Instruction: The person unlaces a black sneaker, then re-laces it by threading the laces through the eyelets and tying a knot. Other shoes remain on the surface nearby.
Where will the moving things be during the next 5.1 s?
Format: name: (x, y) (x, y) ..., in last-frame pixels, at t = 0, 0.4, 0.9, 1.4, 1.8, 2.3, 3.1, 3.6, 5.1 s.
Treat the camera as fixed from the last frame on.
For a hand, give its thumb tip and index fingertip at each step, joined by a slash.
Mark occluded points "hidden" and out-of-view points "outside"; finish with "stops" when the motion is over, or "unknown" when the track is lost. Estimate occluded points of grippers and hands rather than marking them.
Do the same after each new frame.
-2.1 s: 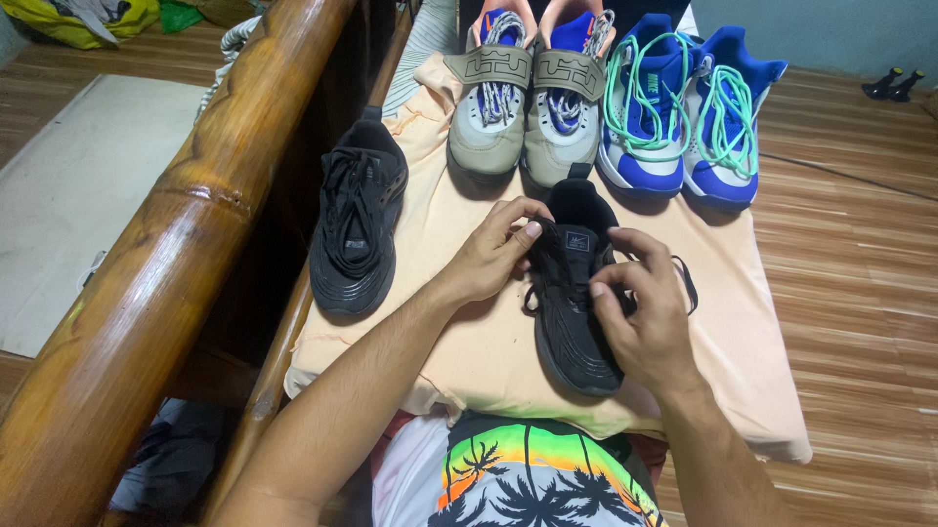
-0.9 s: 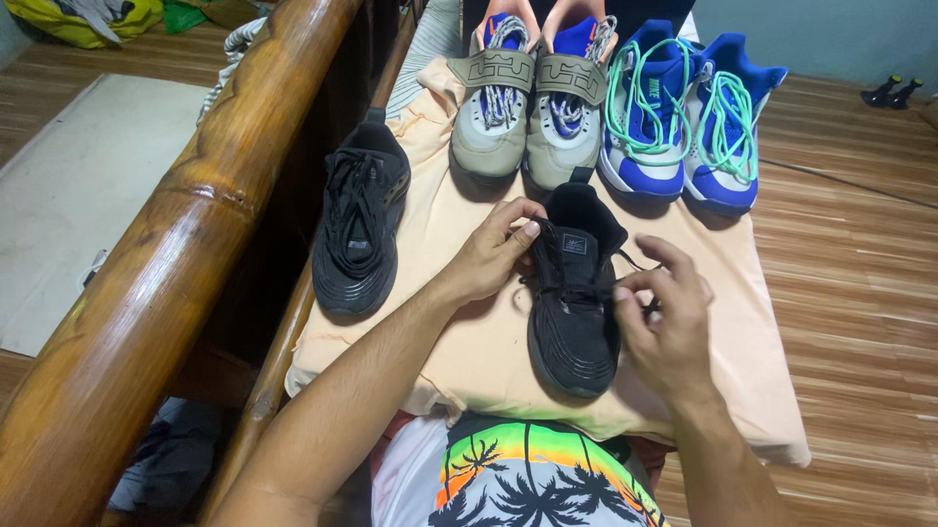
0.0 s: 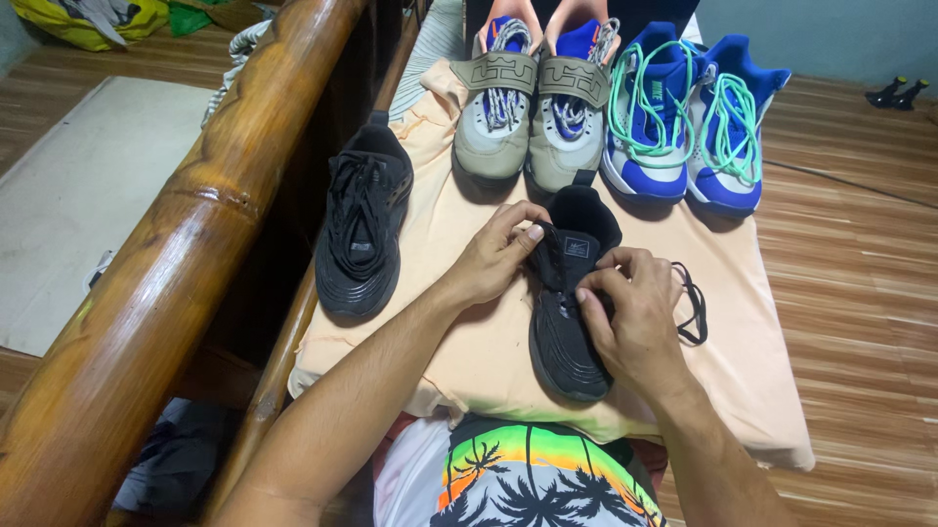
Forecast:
black shoelace: (586, 297) (609, 300) (576, 295) (615, 295) (619, 292) (627, 292) (618, 303) (629, 304) (642, 295)
left hand: (540, 228)/(548, 225) (541, 229)/(546, 227) (540, 227)/(549, 225) (540, 228)/(548, 225) (539, 226)/(547, 224) (538, 227)/(548, 222) (586, 313)/(578, 294) (559, 304)/(551, 297) (544, 292)/(537, 297)
right hand: (580, 295)/(583, 286) (631, 292)/(633, 296) (576, 300)/(576, 284) (620, 299)/(624, 294) (631, 292)/(629, 281) (648, 272)/(651, 268) (620, 267)/(611, 245) (635, 252)/(629, 245) (644, 293)/(628, 237)

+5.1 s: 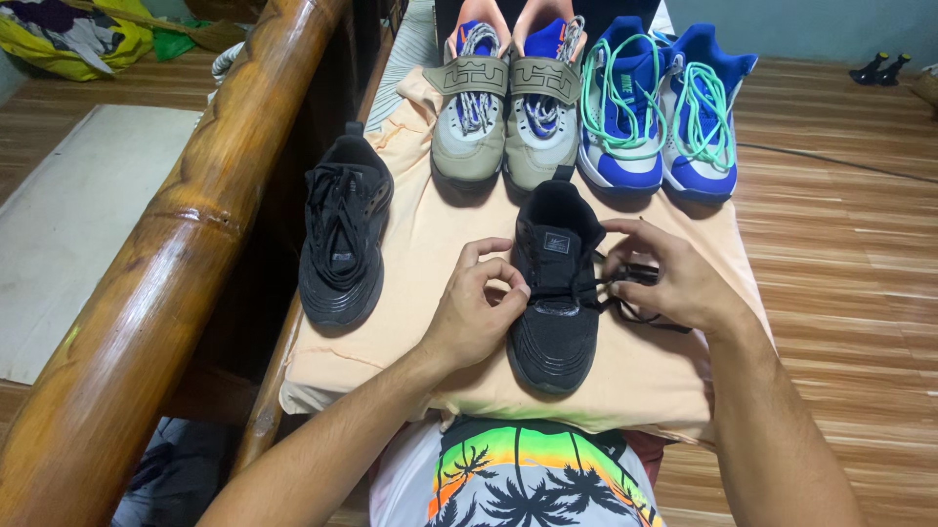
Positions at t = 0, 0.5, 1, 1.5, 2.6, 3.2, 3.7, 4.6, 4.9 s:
black shoelace: (623, 288) (640, 281) (668, 264) (645, 269) (662, 275) (657, 275) stops
left hand: (524, 291)/(518, 296) (523, 290)/(519, 295) (515, 291)/(510, 297) (545, 295)/(545, 275) (538, 293)/(532, 273) (552, 289)/(546, 283) (511, 287)/(505, 274) (526, 292)/(518, 290) (506, 284)/(499, 268)
right hand: (624, 287)/(606, 233) (656, 261)/(644, 239) (736, 189)/(731, 181) (679, 240)/(670, 189) (567, 326)/(599, 314) stops

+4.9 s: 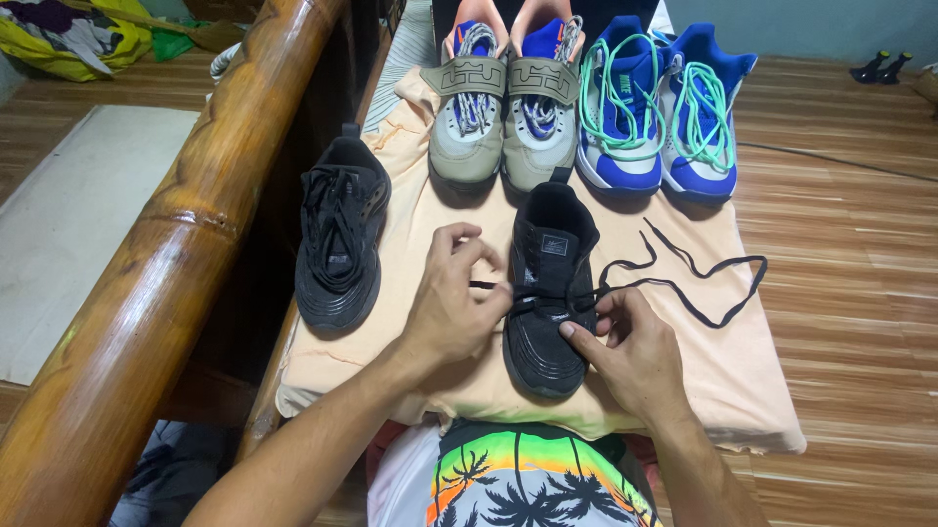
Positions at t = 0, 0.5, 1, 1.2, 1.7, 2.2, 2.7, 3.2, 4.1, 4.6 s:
left hand: (501, 287)/(494, 272) (555, 302)/(547, 291) (494, 300)/(484, 298) (491, 294)/(484, 285) (558, 304)/(549, 292) (503, 303)/(493, 299) (557, 308)/(553, 292) (538, 309)/(529, 301) (553, 306)/(549, 292) (513, 259)/(507, 257)

